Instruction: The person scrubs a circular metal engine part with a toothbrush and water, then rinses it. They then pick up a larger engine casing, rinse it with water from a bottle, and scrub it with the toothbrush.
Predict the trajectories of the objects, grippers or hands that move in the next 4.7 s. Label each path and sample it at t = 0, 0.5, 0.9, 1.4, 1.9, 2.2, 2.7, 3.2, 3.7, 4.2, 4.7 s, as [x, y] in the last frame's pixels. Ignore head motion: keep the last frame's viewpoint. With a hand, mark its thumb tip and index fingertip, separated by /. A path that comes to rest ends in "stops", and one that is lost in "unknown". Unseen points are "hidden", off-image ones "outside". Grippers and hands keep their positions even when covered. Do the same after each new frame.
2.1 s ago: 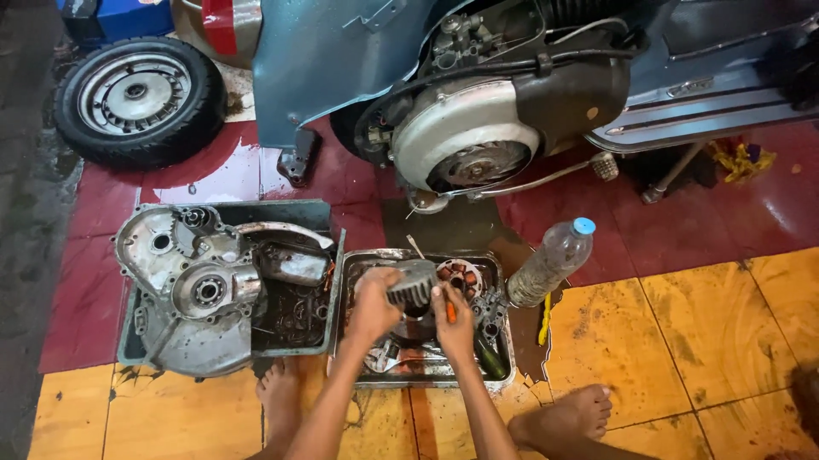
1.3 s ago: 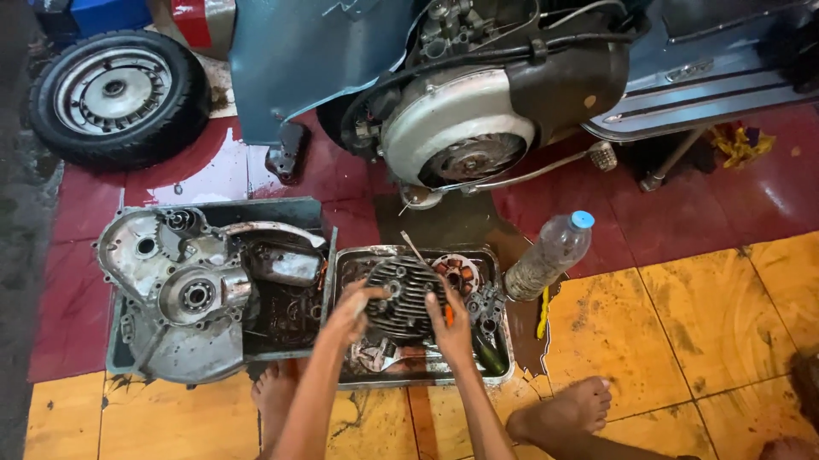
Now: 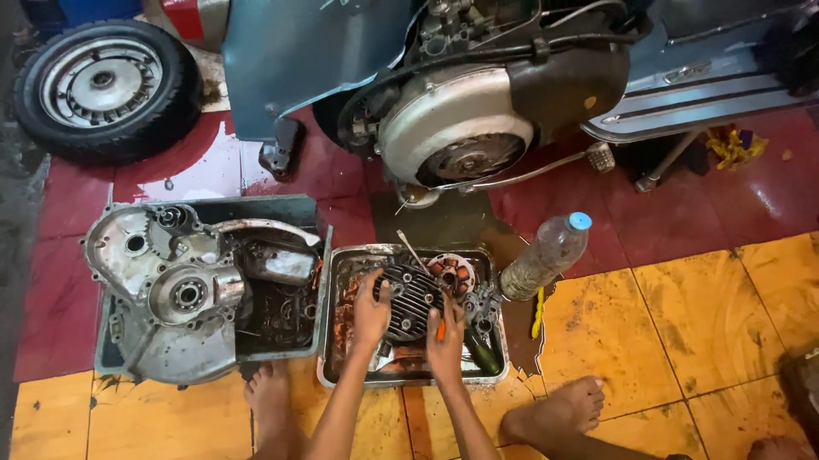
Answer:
large silver engine casing with kick lever: [171, 291] [171, 291] [171, 291] [171, 291] [171, 291] [182, 287] [192, 286] [199, 291] [203, 313] [349, 324] [377, 321]
orange and yellow toothbrush: [442, 327] [435, 361] [416, 357] stops
left hand: [388, 280]/[382, 267] [383, 329]/[370, 306] [407, 351]/[393, 342] [371, 336]/[374, 347] [150, 271]/[158, 275] [130, 273]/[106, 302] [149, 268]/[155, 298] [129, 284]/[139, 306] [136, 339]/[161, 358] [260, 399]/[247, 409] [347, 354]/[366, 361]
right hand: [433, 313]/[444, 291] [430, 382]/[431, 336] [423, 372]/[415, 342] [432, 359]/[443, 348] [296, 337]/[300, 322] [233, 317]/[267, 288] [230, 298]/[268, 292] [243, 296]/[263, 297] [248, 316]/[263, 311] [390, 307]/[397, 285] [422, 285]/[420, 255]

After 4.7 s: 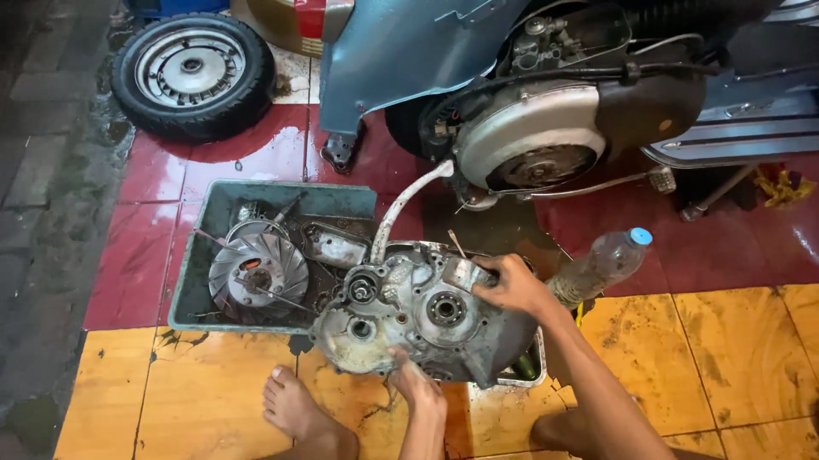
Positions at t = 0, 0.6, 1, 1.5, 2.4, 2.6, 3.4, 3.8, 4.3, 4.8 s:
black finned cylinder head: [453, 298] [453, 298] [453, 298] [453, 298] [453, 298] [453, 298] [448, 295] [450, 299] [447, 302] [468, 288]
large silver engine casing with kick lever: [422, 317] [446, 326] [445, 323] [437, 324] [307, 276] [309, 277] [295, 271] stops
left hand: [390, 345]/[403, 356] [419, 354]/[448, 369] [419, 349]/[434, 366] [402, 354]/[416, 374] [264, 298]/[275, 315] [259, 297]/[273, 317] [275, 292]/[241, 312] [444, 287]/[416, 287] [432, 291]/[412, 292] [462, 264]/[444, 285]
right hand: [472, 287]/[471, 259] [493, 294]/[489, 268] [493, 286]/[488, 268] [483, 291]/[479, 276] [360, 252]/[360, 252] [359, 249]/[361, 248] [440, 264]/[441, 244] [453, 302]/[480, 289] [442, 321]/[466, 309] [463, 294]/[482, 289]

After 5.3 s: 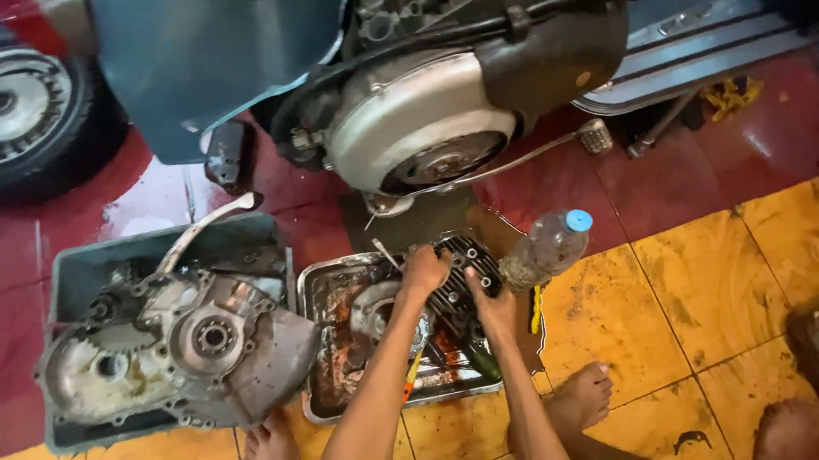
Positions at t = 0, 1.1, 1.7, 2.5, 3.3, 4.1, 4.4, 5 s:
large silver engine casing with kick lever: [184, 351] [184, 351] [184, 351] [184, 355] [245, 361] [386, 357] [402, 355] [403, 356]
left hand: [444, 250]/[435, 256] [442, 250]/[432, 244] [303, 267]/[316, 259] [86, 311]/[101, 340] [108, 348]/[138, 388] [295, 356]/[302, 394] [319, 356]/[332, 392] [320, 351]/[330, 368]
right hand: [467, 269]/[491, 279] [452, 270]/[492, 267] [452, 296]/[493, 283] [278, 329]/[320, 320] [321, 308]/[352, 302] [458, 300]/[480, 288] [466, 298]/[482, 296] [472, 295]/[481, 295]

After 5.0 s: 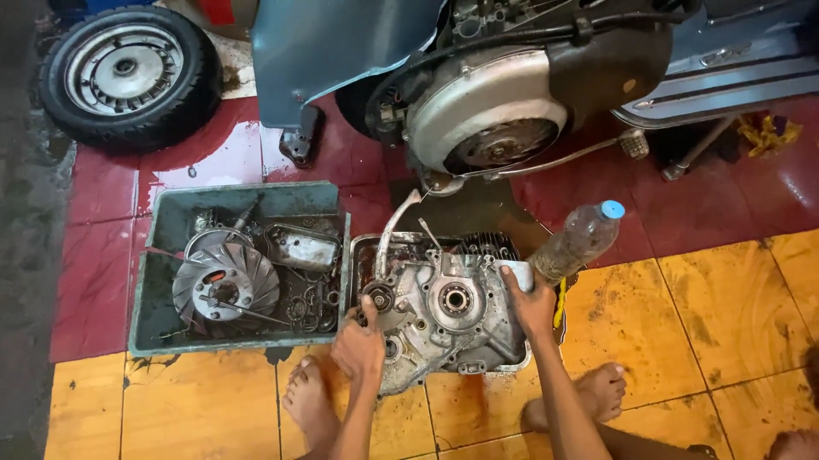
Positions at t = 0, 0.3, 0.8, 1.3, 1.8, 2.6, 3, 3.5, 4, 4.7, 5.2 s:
clear plastic bottle with blue cap: [577, 241] [577, 241] [577, 241] [577, 241] [577, 241] [577, 241] [575, 243] [580, 258] [588, 240] [507, 238] [636, 236]
left hand: [367, 301]/[369, 323] [367, 306]/[373, 329] [374, 295]/[373, 307] [373, 287]/[373, 296] [362, 267]/[370, 292] [573, 268]/[538, 218] [610, 252]/[585, 210] [605, 265]/[571, 221] [424, 302]/[416, 286] [438, 345]/[391, 335] [485, 335]/[444, 308]
right hand: [507, 270]/[513, 275] [510, 275]/[534, 263] [505, 276]/[524, 286] [506, 276]/[522, 287] [508, 279]/[525, 288] [555, 271]/[606, 256] [537, 268]/[571, 259] [613, 249]/[575, 246] [558, 252]/[589, 249] [468, 269]/[520, 237] [582, 251]/[651, 267]

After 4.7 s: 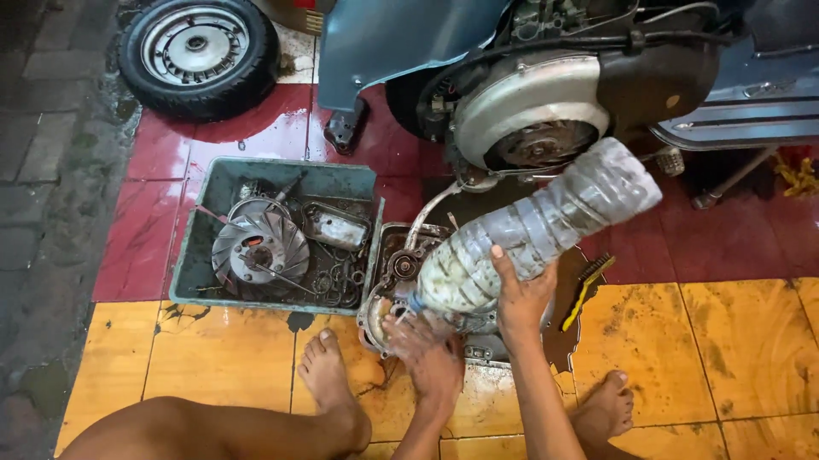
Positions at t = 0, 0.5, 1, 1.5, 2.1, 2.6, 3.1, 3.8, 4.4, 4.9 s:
large silver engine casing with kick lever: [416, 287] [416, 287] [416, 287] [416, 287] [416, 287] [416, 287] [416, 287] [416, 287] [416, 287] [452, 301]
orange and yellow toothbrush: hidden hidden hidden hidden hidden hidden hidden [451, 366] [572, 383] [457, 280]
clear plastic bottle with blue cap: [535, 230] [661, 246] [680, 284] [595, 273] [617, 238] [597, 250] stops
left hand: [452, 332]/[407, 317] [500, 326]/[463, 296] [534, 308]/[509, 265] [589, 265]/[584, 233] [635, 230]/[650, 203] [566, 267]/[563, 239] [446, 374]/[437, 370] [458, 371]/[455, 378] [459, 331]/[458, 351] [436, 256]/[421, 278]
right hand: [496, 251]/[547, 230] [605, 252]/[672, 277] [650, 275]/[685, 292] [617, 269]/[600, 269] [633, 233]/[606, 236] [628, 290]/[615, 281] [468, 373]/[470, 375] [467, 354]/[457, 365] [577, 355]/[582, 356] [442, 278]/[435, 266]

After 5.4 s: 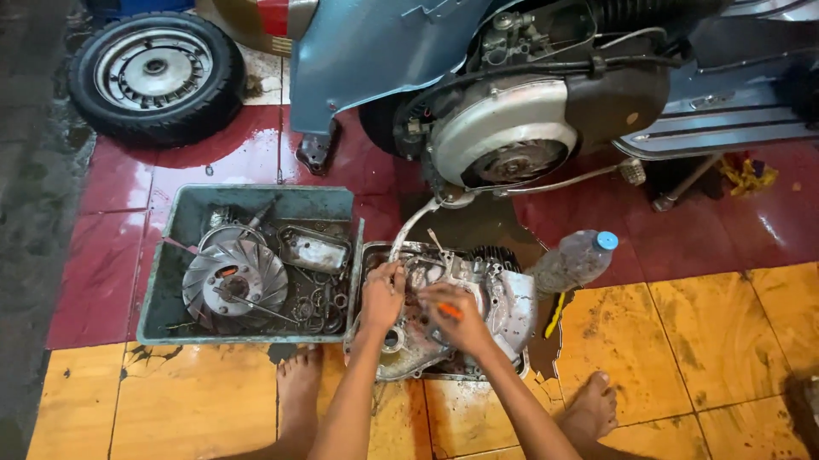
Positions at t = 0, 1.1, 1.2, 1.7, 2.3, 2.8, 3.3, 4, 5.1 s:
orange and yellow toothbrush: [447, 309] [454, 294] [451, 304] [448, 315] [402, 364] [404, 358] [419, 349] [419, 353] [411, 356]
left hand: [397, 268]/[398, 263] [403, 271]/[405, 268] [403, 270]/[406, 267] [407, 278]/[401, 268] [380, 280]/[384, 264] stops
right hand: [424, 307]/[415, 300] [438, 305]/[428, 298] [434, 316]/[431, 306] [430, 320]/[432, 326] [383, 359]/[374, 354] [380, 357]/[388, 374] [399, 353]/[392, 353] [408, 362]/[427, 371] [385, 365]/[378, 366]

